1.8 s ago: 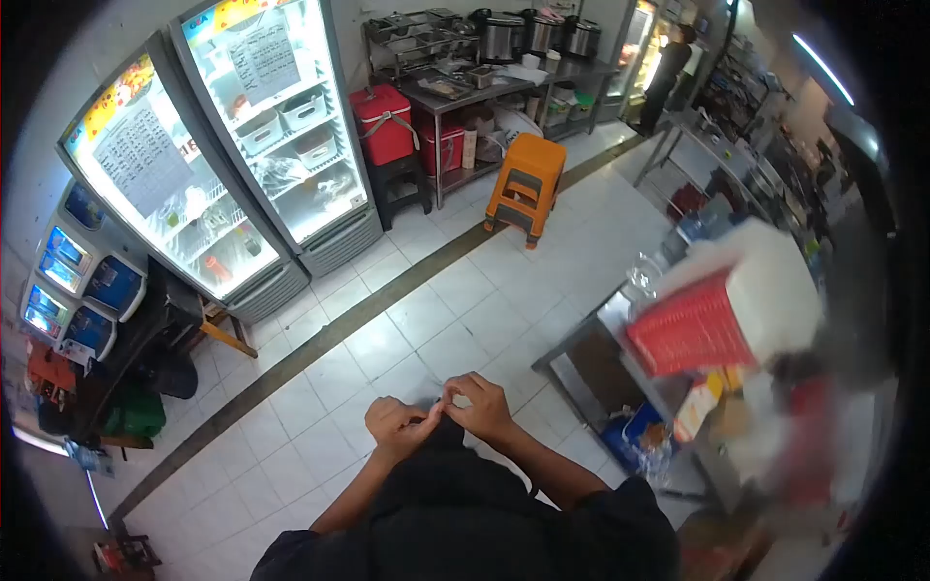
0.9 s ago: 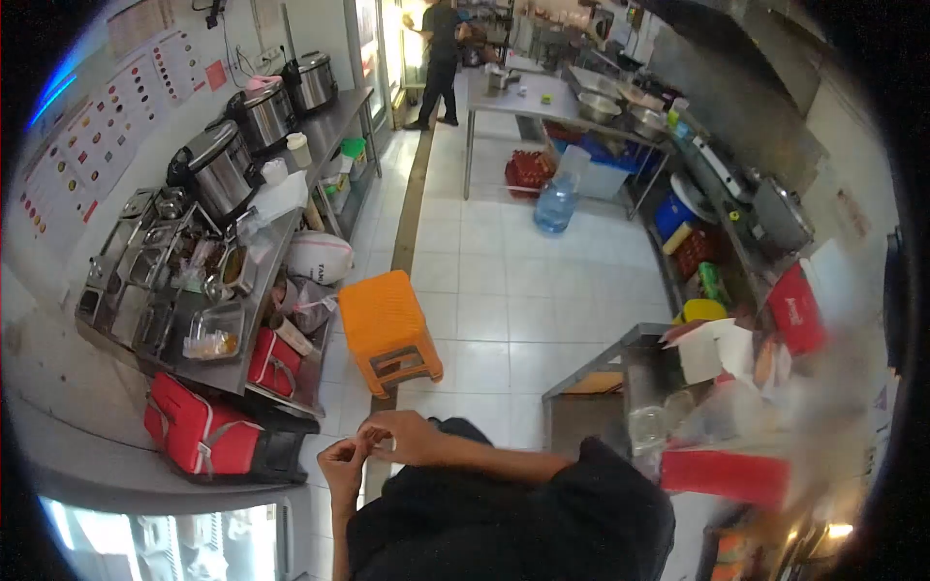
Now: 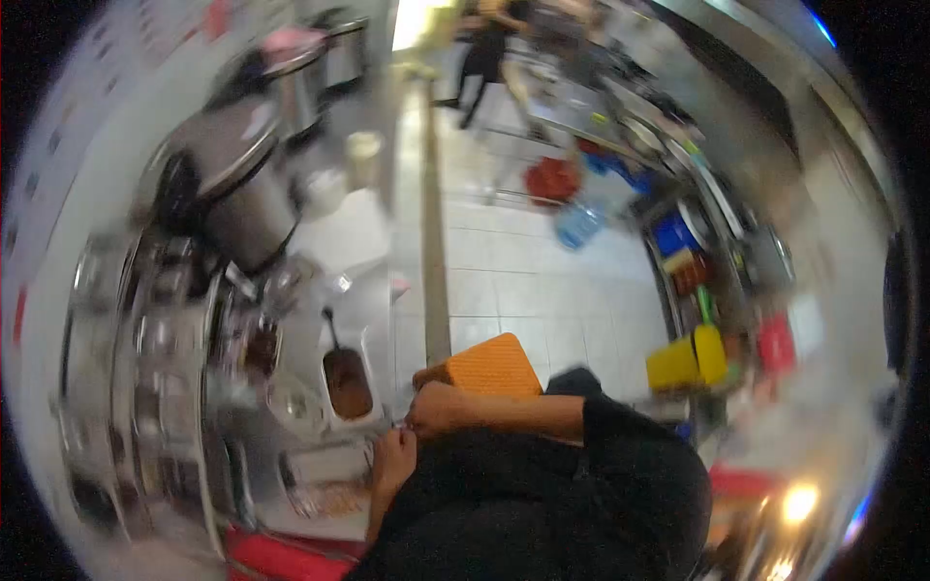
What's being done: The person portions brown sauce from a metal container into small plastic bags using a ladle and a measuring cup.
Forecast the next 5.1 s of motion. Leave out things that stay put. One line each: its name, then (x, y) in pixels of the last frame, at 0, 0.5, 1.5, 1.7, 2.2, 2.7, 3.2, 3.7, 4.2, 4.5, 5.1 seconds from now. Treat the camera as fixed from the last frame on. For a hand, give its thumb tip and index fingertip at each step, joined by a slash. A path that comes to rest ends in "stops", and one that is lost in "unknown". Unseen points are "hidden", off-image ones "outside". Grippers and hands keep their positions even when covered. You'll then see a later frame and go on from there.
small clear zip bag: hidden hidden (409, 407) (396, 427) (395, 418) (405, 413) (395, 409) (399, 434) (383, 417) (369, 408) (363, 396)
black ladle: (333, 334) (333, 334) (333, 334) (333, 334) (349, 369) (353, 358) (361, 352) (360, 341) stops
left hand: (409, 429)/(405, 440) (359, 399)/(355, 412) (413, 391)/(383, 405) (404, 410)/(372, 426) (375, 427)/(356, 418) (389, 415)/(371, 409) (383, 410)/(357, 404) (391, 431)/(367, 445) (389, 404)/(363, 429) (375, 399)/(352, 416) (372, 384)/(342, 401)
right hand: (422, 434)/(423, 422) (384, 401)/(360, 388) (422, 390)/(405, 396) (345, 350)/(329, 343) (359, 372)/(351, 364) (362, 355)/(353, 347) (366, 339)/(365, 328) (369, 323)/(375, 317) (372, 325)/(375, 319) (367, 314)/(373, 309) (373, 317)/(374, 306)

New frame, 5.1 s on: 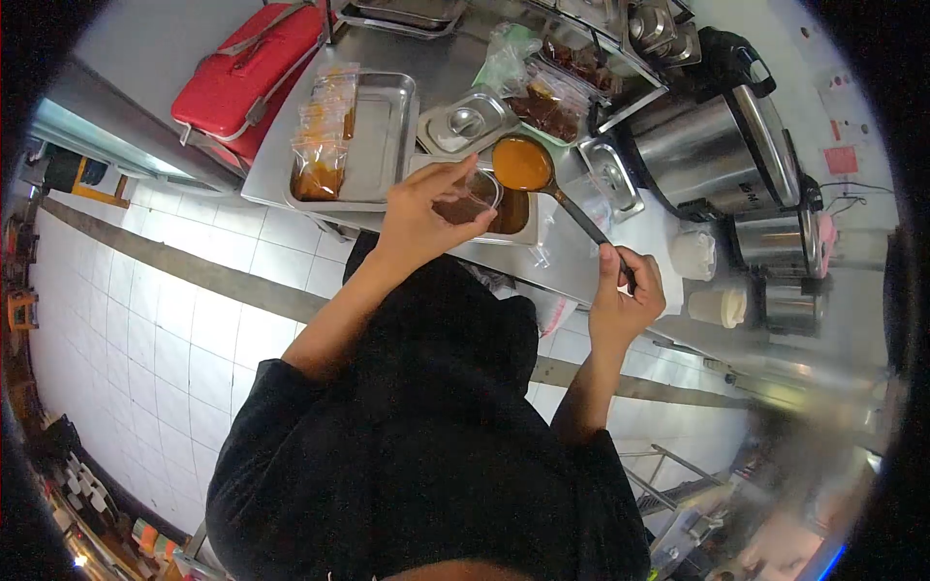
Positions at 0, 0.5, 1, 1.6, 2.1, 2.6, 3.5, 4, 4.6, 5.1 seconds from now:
small clear zip bag: (474, 192) (478, 193) (481, 192) (476, 210) (462, 296) (482, 309) (326, 198) (310, 158) (324, 166) (324, 166)
small clear zip bag: hidden hidden hidden hidden (485, 275) (485, 275) (485, 275) (500, 283) (516, 281) (482, 266)
black ladle: (571, 208) (559, 215) (555, 218) (525, 225) stops
left hand: (487, 214)/(479, 154) (487, 215)/(478, 154) (485, 214)/(476, 153) (482, 240)/(470, 165) (454, 292)/(457, 283) (490, 307)/(489, 300) (306, 194)/(311, 190) (279, 146)/(284, 135) (432, 306)/(431, 294) (495, 296)/(500, 281)
right hand: (597, 247)/(609, 254) (581, 250)/(600, 250) (588, 255)/(603, 256) (551, 249)/(567, 235) (484, 310)/(485, 292) (504, 312)/(509, 305) (489, 310)/(506, 272) (518, 310)/(536, 282) (562, 320)/(568, 320) (508, 359)/(517, 347)

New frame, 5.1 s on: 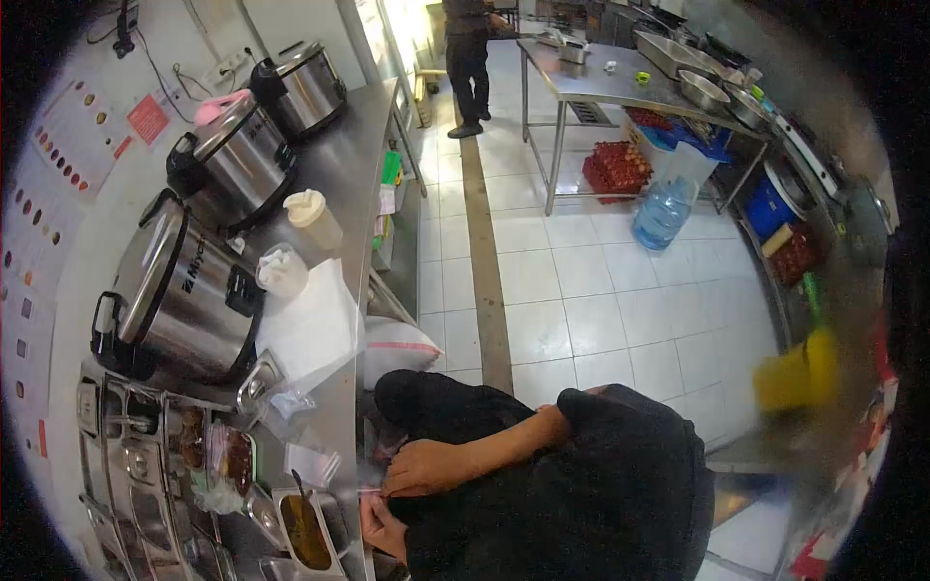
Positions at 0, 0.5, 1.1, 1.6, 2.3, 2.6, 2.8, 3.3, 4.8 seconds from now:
small clear zip bag: (371, 485) (371, 499) (387, 501) (397, 490) (409, 476) (413, 477) (412, 478) hidden (405, 534)
left hand: (370, 499)/(363, 489) (381, 506)/(383, 498) (410, 494)/(413, 497) (411, 505)/(411, 506) (408, 488)/(405, 487) (402, 492)/(400, 495) (404, 497)/(407, 499) (390, 508)/(409, 505) (380, 557)/(347, 561)
right hand: (402, 496)/(389, 493) (411, 519)/(380, 504) (425, 495)/(405, 494) (436, 498)/(413, 494) (408, 487)/(397, 480) (415, 499)/(411, 490) (416, 496)/(414, 488) (398, 487)/(397, 480) (383, 557)/(379, 554)

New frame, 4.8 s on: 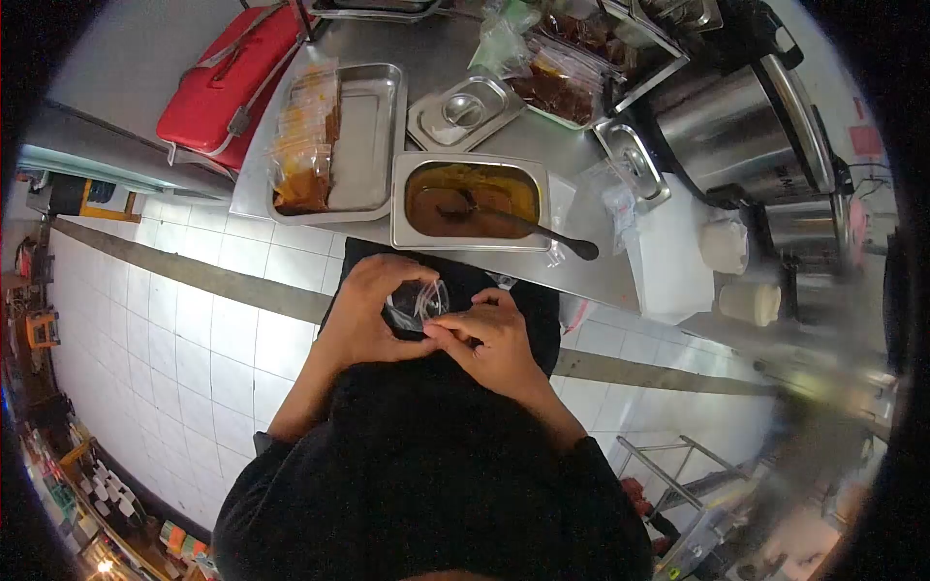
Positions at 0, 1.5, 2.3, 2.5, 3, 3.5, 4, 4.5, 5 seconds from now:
small clear zip bag: (421, 302) (434, 174) (454, 153) (473, 176) (478, 183) (493, 203) (439, 183) (409, 181) (448, 162)
black ladle: (526, 225) (511, 228) (530, 239) (535, 254) (527, 236) (524, 272) (548, 261) (544, 241) (578, 214)
steel pan of brown sauce: (471, 202) (493, 201) (498, 198) (510, 208) (514, 208) (523, 225) (499, 211) (481, 202) (484, 198)
left hand: (434, 332)/(433, 278) (427, 133)/(457, 147) (471, 117)/(479, 132) (510, 135)/(500, 139) (517, 140)/(499, 145) (533, 179)/(497, 166) (438, 137)/(460, 151) (398, 150)/(424, 151) (473, 198)/(434, 131)
right hand: (433, 334)/(436, 325) (546, 255)/(539, 229) (564, 264)/(560, 243) (565, 281)/(560, 261) (554, 267)/(554, 241) (545, 301)/(554, 288) (581, 292)/(586, 294) (577, 277)/(578, 280) (613, 257)/(619, 252)

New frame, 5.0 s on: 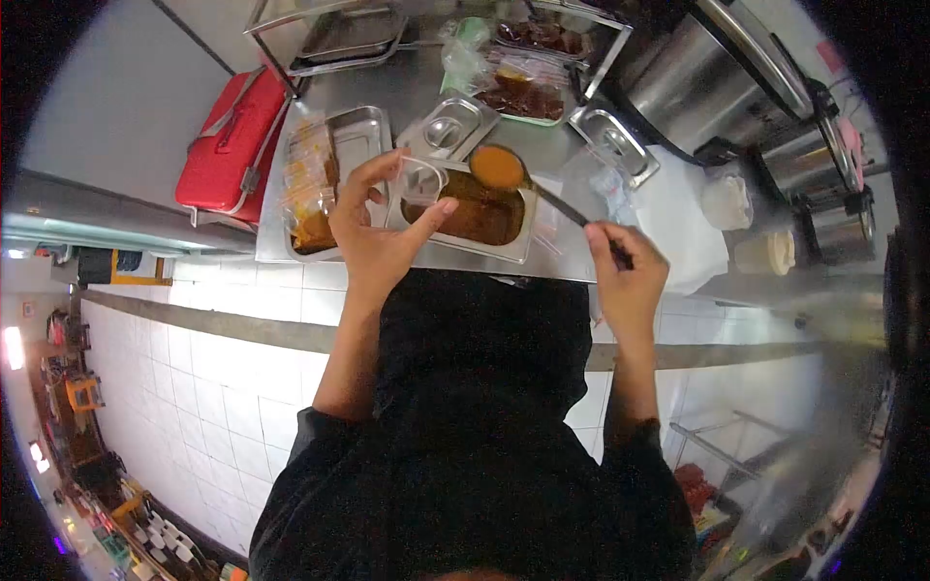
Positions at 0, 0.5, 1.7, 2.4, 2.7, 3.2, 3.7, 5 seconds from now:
small clear zip bag: (418, 182) (451, 186) (456, 177) (467, 230) (477, 266) (482, 262) (470, 284) (310, 217)
black ladle: (555, 202) (551, 160) (537, 178) (527, 209) (524, 219) stops
left hand: (448, 207)/(401, 159) (477, 206)/(435, 163) (479, 199)/(438, 156) (452, 245)/(431, 194) (447, 236)/(450, 228) (464, 249)/(467, 247) (458, 273)/(460, 267) (339, 247)/(308, 234)
right hand: (591, 232)/(597, 227) (596, 198)/(610, 191) (576, 220)/(597, 208) (481, 246)/(489, 216) (494, 267)/(496, 248) (497, 252)/(495, 249) (475, 271)/(483, 273) (511, 285)/(522, 278)

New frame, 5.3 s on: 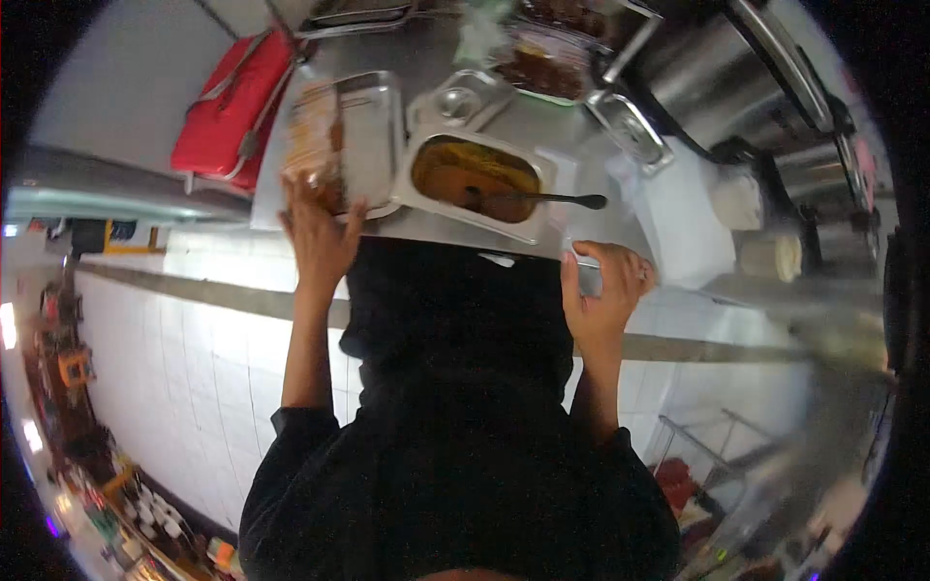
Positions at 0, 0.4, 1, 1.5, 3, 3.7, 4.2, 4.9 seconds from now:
small clear zip bag: hidden (563, 218) (513, 281) (507, 280) (477, 285) (467, 283) (442, 280) (454, 145)
black ladle: (538, 198) (538, 198) (538, 198) (538, 198) (538, 198) (538, 198) (538, 198) (526, 179)
left hand: (360, 201)/(301, 173) (369, 252)/(364, 244) (474, 293)/(454, 279) (488, 309)/(463, 280) (474, 314)/(468, 320) (471, 305)/(462, 233) (454, 299)/(442, 245) (443, 118)/(471, 119)
right hand: (571, 259)/(582, 250) (570, 237)/(579, 226) (520, 319)/(531, 314) (505, 316)/(513, 307) (497, 310)/(514, 302) (475, 317)/(471, 301) (472, 309)/(471, 279) (545, 190)/(543, 170)

